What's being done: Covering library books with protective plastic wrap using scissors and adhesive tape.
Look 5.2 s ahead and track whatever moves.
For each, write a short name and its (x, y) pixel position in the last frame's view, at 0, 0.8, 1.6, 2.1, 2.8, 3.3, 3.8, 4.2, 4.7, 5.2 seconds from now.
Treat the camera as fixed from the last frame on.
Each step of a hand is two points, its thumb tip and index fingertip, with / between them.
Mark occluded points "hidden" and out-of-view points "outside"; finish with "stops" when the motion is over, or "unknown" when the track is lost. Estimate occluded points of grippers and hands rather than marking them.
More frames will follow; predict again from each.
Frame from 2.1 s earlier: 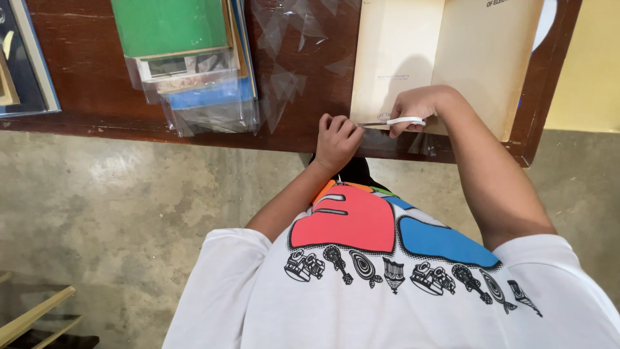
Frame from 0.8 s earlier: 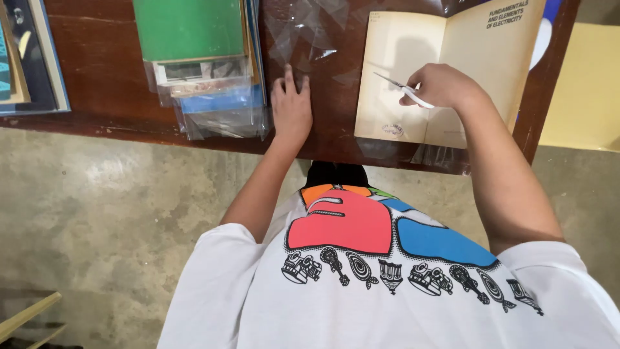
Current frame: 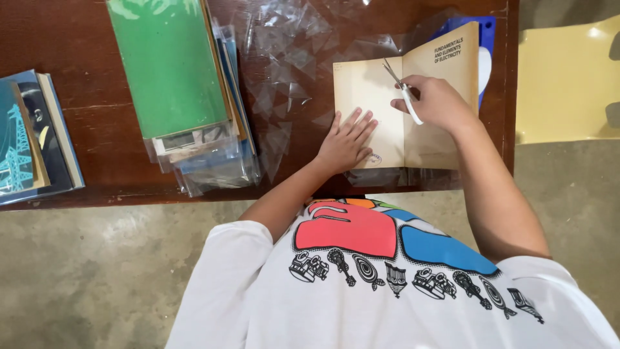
white-handled scissors: (403, 89) (323, 101) (287, 83) (317, 114) stops
teal paperback book with clear plastic cover: (405, 107) (396, 116) (396, 116) (399, 108) (403, 110) (405, 112) (415, 101) (417, 93) (410, 91) (427, 89)
strip of clear tape: hidden hidden hidden hidden hidden hidden hidden (471, 135) (460, 161) (438, 164)
left hand: (373, 149)/(376, 122) (332, 109)/(338, 98) (299, 97)/(291, 79) (448, 107)/(404, 82) (430, 120)/(406, 88) (434, 125)/(412, 90) (440, 122)/(436, 77) (443, 114)/(436, 68) (439, 107)/(427, 66) (474, 99)/(443, 62)
right hand: (396, 106)/(398, 89) (336, 124)/(338, 115) (464, 119)/(476, 107) (417, 156)/(423, 135) (458, 143)/(453, 142) (453, 157)/(451, 155) (467, 151)/(462, 151) (484, 151)/(481, 152) (466, 172)/(466, 173) (443, 162)/(445, 159)

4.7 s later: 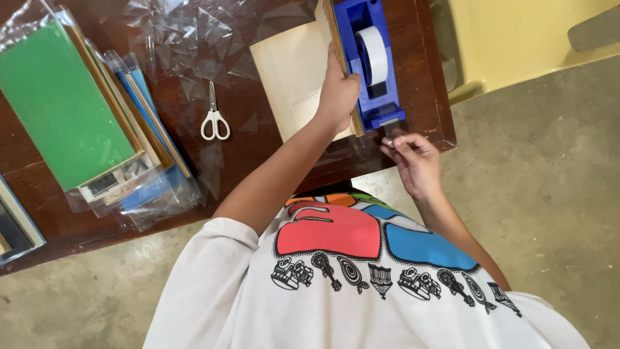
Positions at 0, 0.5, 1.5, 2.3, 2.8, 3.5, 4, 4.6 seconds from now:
teal paperback book with clear plastic cover: (318, 72) (324, 67) (342, 58) (337, 75) (347, 92) (364, 102) stops
strip of clear tape: (391, 132) (382, 139) (331, 67) (332, 96) hidden hidden hidden (327, 53)
left hand: (352, 82)/(334, 43) (373, 66)/(342, 36) (309, 131)/(307, 120) (305, 147)/(303, 142) (319, 95)/(312, 71) (309, 89)/(305, 71) (303, 82)/(303, 68) (302, 80)/(301, 64)
right hand: (400, 143)/(400, 143) (386, 136)/(386, 133) (331, 78)/(326, 54) (334, 106)/(329, 86) (323, 49)/(313, 22) (327, 47)/(306, 25) (330, 75)/(317, 56) (324, 54)/(324, 47)

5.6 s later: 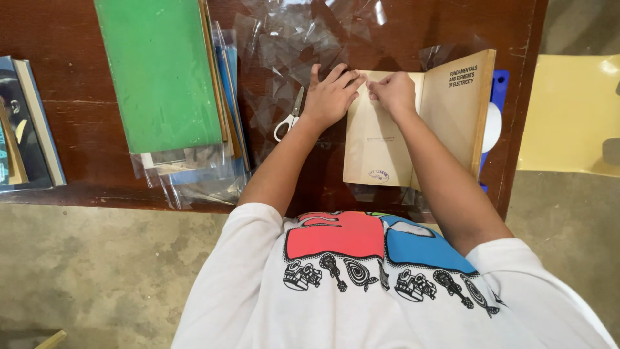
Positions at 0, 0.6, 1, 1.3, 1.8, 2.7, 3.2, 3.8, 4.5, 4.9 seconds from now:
teal paperback book with clear plastic cover: (417, 126) (413, 126) (410, 125) (408, 121) (413, 106) (406, 92) (398, 88) (409, 93) (417, 102) (417, 102)
strip of clear tape: hidden hidden hidden hidden hidden hidden (438, 148) (464, 147) (404, 120) (407, 126)
left hand: (355, 92)/(360, 74) (351, 90)/(355, 72) (348, 95)/(353, 80) (345, 94)/(351, 78) (432, 115)/(407, 94) (430, 125)/(418, 81) (425, 117)/(413, 75) (442, 111)/(422, 92) (388, 106)/(406, 106) (403, 129)/(403, 120)
right hand: (371, 85)/(375, 99) (367, 93)/(393, 102) (361, 94)/(387, 90) (372, 121)/(385, 103) (456, 142)/(461, 129) (451, 133)/(453, 131) (439, 159)/(440, 156) (481, 139)/(491, 132) (414, 122)/(405, 116) (414, 124)/(408, 126)

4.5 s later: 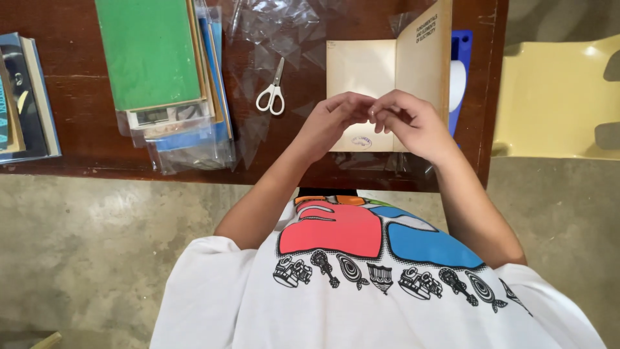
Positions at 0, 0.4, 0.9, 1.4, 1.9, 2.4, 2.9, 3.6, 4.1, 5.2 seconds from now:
teal paperback book with clear plastic cover: (395, 87) (395, 87) (395, 87) (395, 87) (395, 87) (395, 87) (376, 87) (378, 85) (377, 85) (397, 94)
strip of clear tape: (372, 113) (374, 119) (377, 119) (370, 115) (386, 119) (374, 110) (371, 102) (354, 124) (356, 124) hidden
left hand: (356, 98)/(374, 99) (370, 122)/(371, 113) (363, 123)/(371, 111) (362, 118)/(368, 112) (375, 116)/(385, 115) (363, 107)/(359, 105) (338, 163)/(334, 142) (335, 137)/(332, 133) (333, 142)/(335, 127) (384, 180)/(366, 142)
right hand: (382, 116)/(372, 109) (383, 117)/(375, 120) (383, 114)/(379, 119) (376, 109)/(370, 108) (389, 116)/(387, 113) (382, 115)/(381, 112) (376, 102)/(372, 85) (362, 142)/(353, 118) (361, 133)/(357, 112) (370, 120)/(372, 113)

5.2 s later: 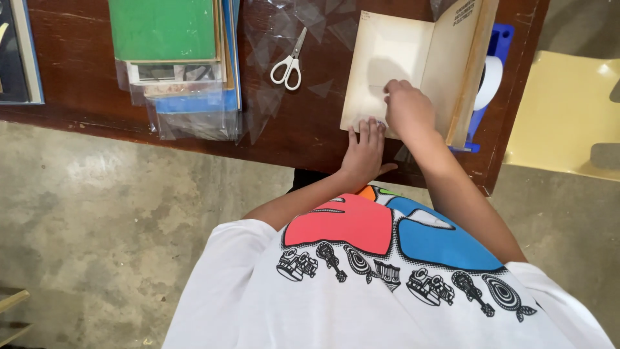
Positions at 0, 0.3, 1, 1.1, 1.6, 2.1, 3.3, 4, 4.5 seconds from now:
teal paperback book with clear plastic cover: (422, 76) (419, 77) (404, 70) (405, 69) (414, 73) (415, 71) (342, 111) (262, 155) (234, 199)
left hand: (397, 166)/(381, 125) (399, 170)/(382, 130) (392, 167)/(382, 133) (391, 167)/(381, 132) (389, 171)/(379, 131) (394, 168)/(382, 133) (341, 101)/(319, 99) (232, 178)/(228, 165) (213, 205)/(214, 184)
right hand: (388, 103)/(390, 94) (365, 115)/(358, 110) (347, 120)/(355, 108) (349, 120)/(358, 106) (353, 109)/(376, 98) (361, 108)/(377, 88) (380, 146)/(367, 114) (283, 113)/(271, 90) (226, 116)/(213, 101)

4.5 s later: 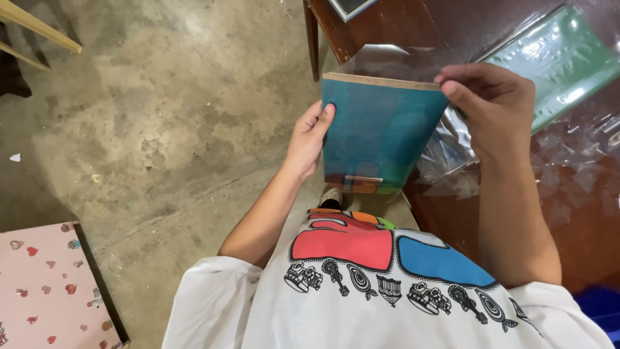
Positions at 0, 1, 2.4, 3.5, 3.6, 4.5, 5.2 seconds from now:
white-handled scissors: (465, 104) (465, 104) hidden hidden hidden (411, 193) (526, 227)
teal paperback book with clear plastic cover: (376, 132) (395, 140) (461, 222) (426, 111) (426, 111) (442, 128) (456, 215)
left hand: (330, 110)/(342, 99) (365, 131)/(371, 130) (382, 230)/(396, 212) (399, 114)/(408, 95) (399, 113)/(409, 94) (406, 109)/(411, 115) (428, 237)/(467, 185)
right hand: (444, 87)/(451, 69) (410, 112)/(407, 105) (490, 248)/(482, 246) (401, 173)/(424, 162) (403, 177)/(415, 175) (404, 187)/(399, 186) (486, 209)/(513, 214)

